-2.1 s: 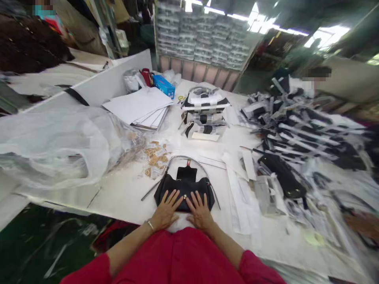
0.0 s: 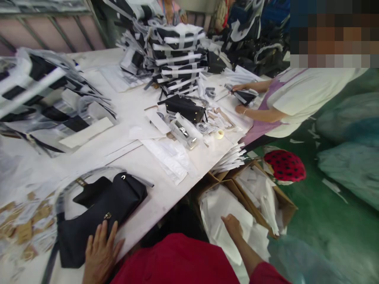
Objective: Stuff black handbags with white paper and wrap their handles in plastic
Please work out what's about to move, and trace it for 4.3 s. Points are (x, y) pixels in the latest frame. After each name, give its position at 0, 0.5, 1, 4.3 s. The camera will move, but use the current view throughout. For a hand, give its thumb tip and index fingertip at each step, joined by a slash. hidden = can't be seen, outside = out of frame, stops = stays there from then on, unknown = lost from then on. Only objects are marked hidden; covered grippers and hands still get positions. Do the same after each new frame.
white paper sheet: (222, 217) (222, 217) (224, 216) (78, 227)
right hand: (224, 216)/(225, 221) (217, 212)/(212, 207) (216, 197)/(214, 198) (111, 205)/(108, 199)

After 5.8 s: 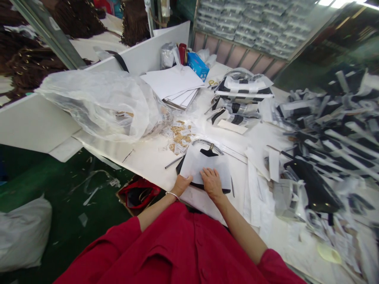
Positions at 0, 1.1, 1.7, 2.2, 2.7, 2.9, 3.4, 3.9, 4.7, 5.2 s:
white paper sheet: (205, 167) (206, 168) (206, 171) (205, 172) (206, 171) (205, 165) (201, 163) (201, 159) (202, 164) (206, 170)
left hand: (192, 176)/(192, 173) (201, 176)/(206, 173) (199, 182)/(203, 178) (199, 183)/(202, 181) (201, 183)/(202, 177) (197, 171)/(199, 172) (197, 170)/(198, 171) (197, 169)/(199, 168) (201, 177)/(202, 175) (201, 186)/(203, 179)
right hand: (204, 177)/(200, 172) (203, 182)/(201, 174) (200, 191)/(202, 180) (200, 189)/(202, 179) (203, 193)/(201, 193) (207, 185)/(204, 181) (204, 175)/(204, 176) (205, 175)/(203, 178) (203, 180)/(198, 178) (209, 185)/(205, 181)

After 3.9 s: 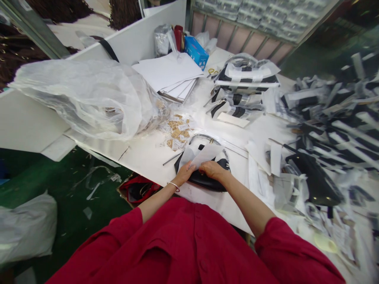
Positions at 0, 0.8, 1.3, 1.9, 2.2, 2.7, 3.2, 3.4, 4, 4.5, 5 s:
white paper sheet: (200, 155) (201, 161) (205, 166) stops
left hand: (196, 166)/(197, 165) (200, 173)/(201, 172) (200, 182)/(202, 175) (198, 182)/(203, 179) (198, 182)/(202, 180) (199, 176)/(200, 177) (201, 178)/(201, 177) (201, 178)/(201, 177) (200, 177)/(202, 174) (203, 179)/(204, 176) (203, 181)/(204, 171)
right hand: (204, 171)/(201, 175) (202, 177)/(196, 176) (208, 181)/(204, 178) (202, 182)/(201, 176) (202, 181)/(201, 177) (202, 179)/(201, 174) (203, 181)/(202, 177) (203, 182)/(202, 177) (202, 179)/(203, 174) (203, 182)/(205, 174) (200, 189)/(203, 175)

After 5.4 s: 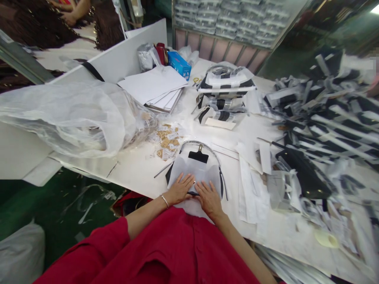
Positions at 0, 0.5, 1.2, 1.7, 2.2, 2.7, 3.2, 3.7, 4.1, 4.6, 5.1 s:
left hand: (193, 196)/(195, 180) (191, 190)/(196, 180) (191, 193)/(195, 180) (193, 197)/(195, 180) (194, 192)/(196, 178) (195, 189)/(201, 180) (195, 189)/(201, 181) (196, 190)/(199, 182) (196, 167)/(197, 164) (195, 165)/(192, 166) (195, 158)/(194, 153)
right hand: (197, 195)/(194, 185) (197, 194)/(195, 180) (207, 191)/(196, 184) (199, 192)/(197, 188) (194, 183)/(193, 178) (203, 177)/(198, 169) (199, 151)/(201, 148) (196, 171)/(196, 165) (197, 170)/(197, 163) (197, 169)/(198, 163) (196, 168)/(198, 167)

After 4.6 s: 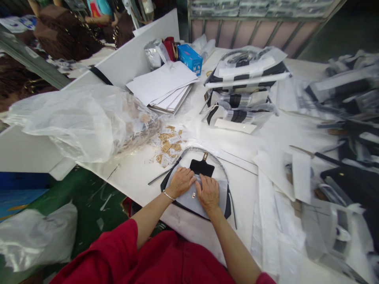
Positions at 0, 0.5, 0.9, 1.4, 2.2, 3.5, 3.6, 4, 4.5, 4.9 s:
left hand: (195, 177)/(192, 177) (196, 169)/(196, 163) (205, 163)/(205, 164) (200, 185)/(202, 184) (194, 197)/(198, 196) (190, 198)/(194, 189) (190, 198)/(193, 186) (190, 197)/(189, 191) (190, 206)/(193, 204) (188, 207)/(196, 203)
right hand: (197, 182)/(200, 175) (196, 181)/(199, 179) (197, 180)/(200, 179) (204, 181)/(204, 184) (197, 195)/(198, 195) (194, 198)/(196, 202) (193, 197)/(196, 201) (192, 200)/(196, 204) (193, 199)/(198, 204) (196, 199)/(198, 203)

